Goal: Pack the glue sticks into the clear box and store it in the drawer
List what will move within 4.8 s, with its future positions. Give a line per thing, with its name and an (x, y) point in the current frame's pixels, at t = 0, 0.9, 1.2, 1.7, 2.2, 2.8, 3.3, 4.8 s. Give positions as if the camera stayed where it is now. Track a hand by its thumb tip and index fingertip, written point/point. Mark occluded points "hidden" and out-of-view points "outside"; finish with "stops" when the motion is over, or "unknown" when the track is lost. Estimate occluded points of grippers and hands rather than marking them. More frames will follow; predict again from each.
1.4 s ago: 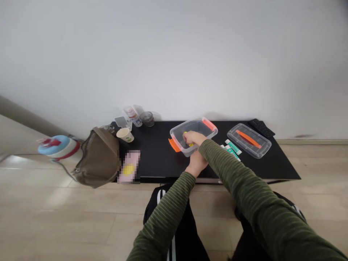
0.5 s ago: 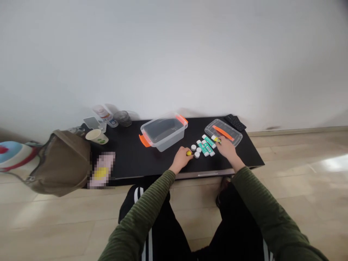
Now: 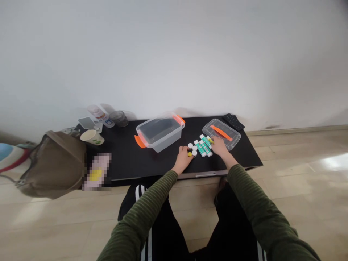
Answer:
yellow glue stick: (210, 140) (209, 139) (209, 139) (211, 141) (202, 141) (195, 143) (204, 139) (211, 140)
small yellow cap: (190, 154) (189, 153) (189, 153) (189, 154) (187, 140) (186, 139) (199, 136) (209, 138)
left hand: (193, 157)/(190, 150) (175, 135)/(178, 154) (190, 149)/(189, 149) (188, 157)/(189, 154) (187, 139)/(186, 139) (187, 140)/(187, 138) (195, 150)/(195, 142) (192, 158)/(194, 156)
right hand: (213, 143)/(210, 139) (207, 132)/(207, 151) (213, 140)/(213, 143) (214, 145)/(214, 145) (206, 144)/(204, 141) (199, 147)/(197, 143) (208, 145)/(207, 142) (207, 143)/(209, 143)

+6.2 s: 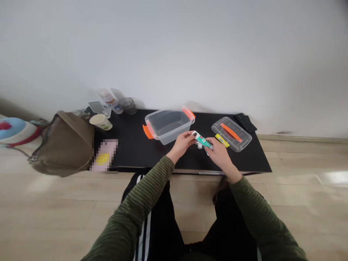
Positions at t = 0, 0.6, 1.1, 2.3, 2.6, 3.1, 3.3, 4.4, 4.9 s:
green and white glue stick: (204, 142) (208, 142) (218, 141) (215, 142) stops
green and white glue stick: (213, 147) (213, 147) (213, 147) (210, 144) (210, 143) (204, 142) (205, 143) (210, 142) (209, 143)
small white cap: (196, 135) (198, 134) (212, 137) stops
small white cap: hidden hidden (200, 147) (196, 145) (197, 140) (196, 136) (197, 138) (205, 138) (207, 138)
left hand: (196, 134)/(195, 133) (199, 135)/(200, 134) (199, 151)/(201, 146) (196, 148)/(195, 145) (197, 139)/(194, 139) (195, 135)/(195, 136) (196, 135)/(197, 136) (195, 147)/(199, 140) (193, 148)/(195, 145)
right hand: (206, 147)/(204, 142) (205, 144)/(203, 144) (220, 144)/(220, 140) (212, 149)/(214, 149) (213, 146)/(214, 147) (208, 147)/(206, 144) (208, 147)/(205, 142) (213, 145)/(213, 142) (206, 146)/(207, 145)

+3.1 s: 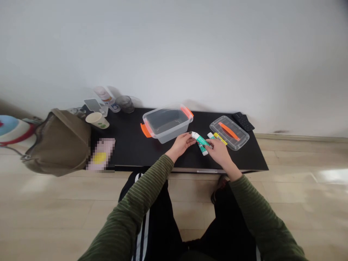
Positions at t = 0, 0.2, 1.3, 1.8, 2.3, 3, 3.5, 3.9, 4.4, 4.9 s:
clear plastic box with orange latches: (167, 124) (167, 124) (167, 124) (167, 124) (167, 124) (167, 124) (167, 124) (168, 125) (182, 139) (185, 140)
green and white glue stick: (203, 149) (203, 149) (203, 149) (201, 146) (198, 144) (198, 144) (197, 143) (201, 139) (177, 135) (175, 155)
small white cap: hidden hidden hidden (192, 145) (190, 137) (194, 137) (194, 133) (197, 128) (172, 127) (170, 154)
small white cap: (195, 135) (195, 137) (203, 137) (205, 137) (205, 137) (205, 137) (205, 137) hidden hidden hidden
left hand: (193, 133)/(193, 135) (194, 134)/(195, 135) (193, 146)/(197, 139) (191, 147)/(193, 144) (190, 136)/(189, 135) (194, 134)/(192, 135) (187, 132)/(189, 127) (150, 126)/(142, 115) (164, 146)/(157, 132) (162, 141)/(163, 141)
right hand: (206, 146)/(204, 143) (206, 145)/(204, 140) (211, 144)/(211, 141) (204, 145)/(206, 144) (201, 149)/(203, 149) (201, 149)/(201, 145) (198, 145)/(197, 146) (202, 139)/(202, 141) (183, 141)/(183, 137) (177, 157)/(180, 152)

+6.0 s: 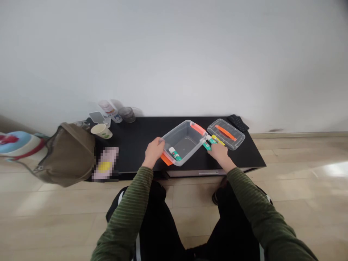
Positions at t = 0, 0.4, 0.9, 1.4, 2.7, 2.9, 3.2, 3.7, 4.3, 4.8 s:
green and white glue stick: (213, 141) (213, 141) (213, 141) (213, 141) (214, 135) (217, 124) (190, 131) (186, 147) (187, 146) (192, 144)
green and white glue stick: (208, 146) (211, 128) (183, 144) (181, 153) stops
small white cap: hidden hidden hidden hidden (211, 129) (217, 116) (186, 125) (182, 145) (184, 142) (187, 139)
small white cap: hidden (212, 121) (180, 142) (177, 147) stops
left hand: (162, 143)/(164, 143) (163, 143)/(165, 143) (165, 143)/(167, 143) (167, 143)/(169, 143) stops
right hand: (209, 151)/(211, 150) (212, 136)/(213, 138) (187, 150)/(192, 149) (188, 157)/(188, 155) (215, 142)/(217, 141) (215, 133)/(217, 131) (196, 140)/(196, 135) (192, 149)/(194, 148) (192, 149)/(191, 150) (221, 139)/(220, 136)

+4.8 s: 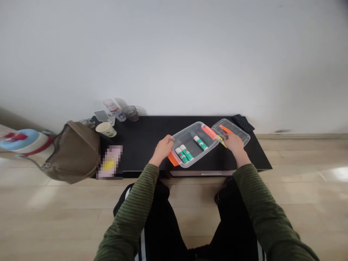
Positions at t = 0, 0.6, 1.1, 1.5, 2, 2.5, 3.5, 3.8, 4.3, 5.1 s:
clear lid with orange handle: (231, 133) (231, 133) (231, 133) (231, 133) (231, 133) (231, 135) (212, 135) (203, 134) (197, 144) (196, 144)
yellow glue stick: (222, 141) (223, 131) (203, 134) (202, 140) (203, 145) (203, 145) (203, 145) (203, 145) (205, 148) (207, 148)
green and white glue stick: (201, 143) (201, 143) (201, 143) (201, 143) (201, 143) (201, 143) (201, 143) (201, 143) (197, 151) (200, 151)
small yellow cap: hidden (220, 127) (197, 130) (200, 138) (199, 141) (199, 141) (199, 141) hidden hidden hidden
left hand: (171, 143)/(175, 141) (169, 145)/(173, 142) (169, 145)/(173, 143) (172, 145)/(176, 143) (173, 145)/(177, 143) (175, 145)/(175, 144) (174, 143)/(177, 141) (175, 137)/(176, 141) (179, 142)/(179, 150) (183, 150)/(184, 147)
right hand: (226, 139)/(225, 137) (223, 137)/(224, 136) (207, 139)/(207, 136) (206, 141)/(206, 141) unknown

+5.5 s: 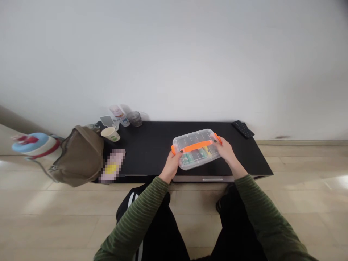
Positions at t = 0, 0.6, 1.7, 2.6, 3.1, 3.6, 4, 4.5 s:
clear plastic box with orange latches: (196, 151) (197, 153) (187, 171) (204, 197) (199, 197) (197, 195) (194, 185) hidden
clear lid with orange handle: (196, 147) (197, 148) (186, 168) (204, 191) (200, 194) (197, 193) (194, 181) hidden
yellow glue stick: (207, 152) (208, 153) (200, 174) (218, 201) hidden hidden hidden hidden
green and white glue stick: (202, 153) (203, 155) (193, 177) (207, 205) hidden hidden hidden hidden
white drawer with metal handle: (213, 179) (213, 179) hidden (220, 216) (222, 219) (220, 209) (218, 201) (213, 180)
left hand: (184, 151)/(185, 148) (184, 150)/(184, 149) (167, 168)/(167, 164) (181, 188)/(180, 180) (185, 190)/(184, 185) (184, 194)/(184, 184) (182, 201)/(187, 199) (186, 204)/(191, 202)

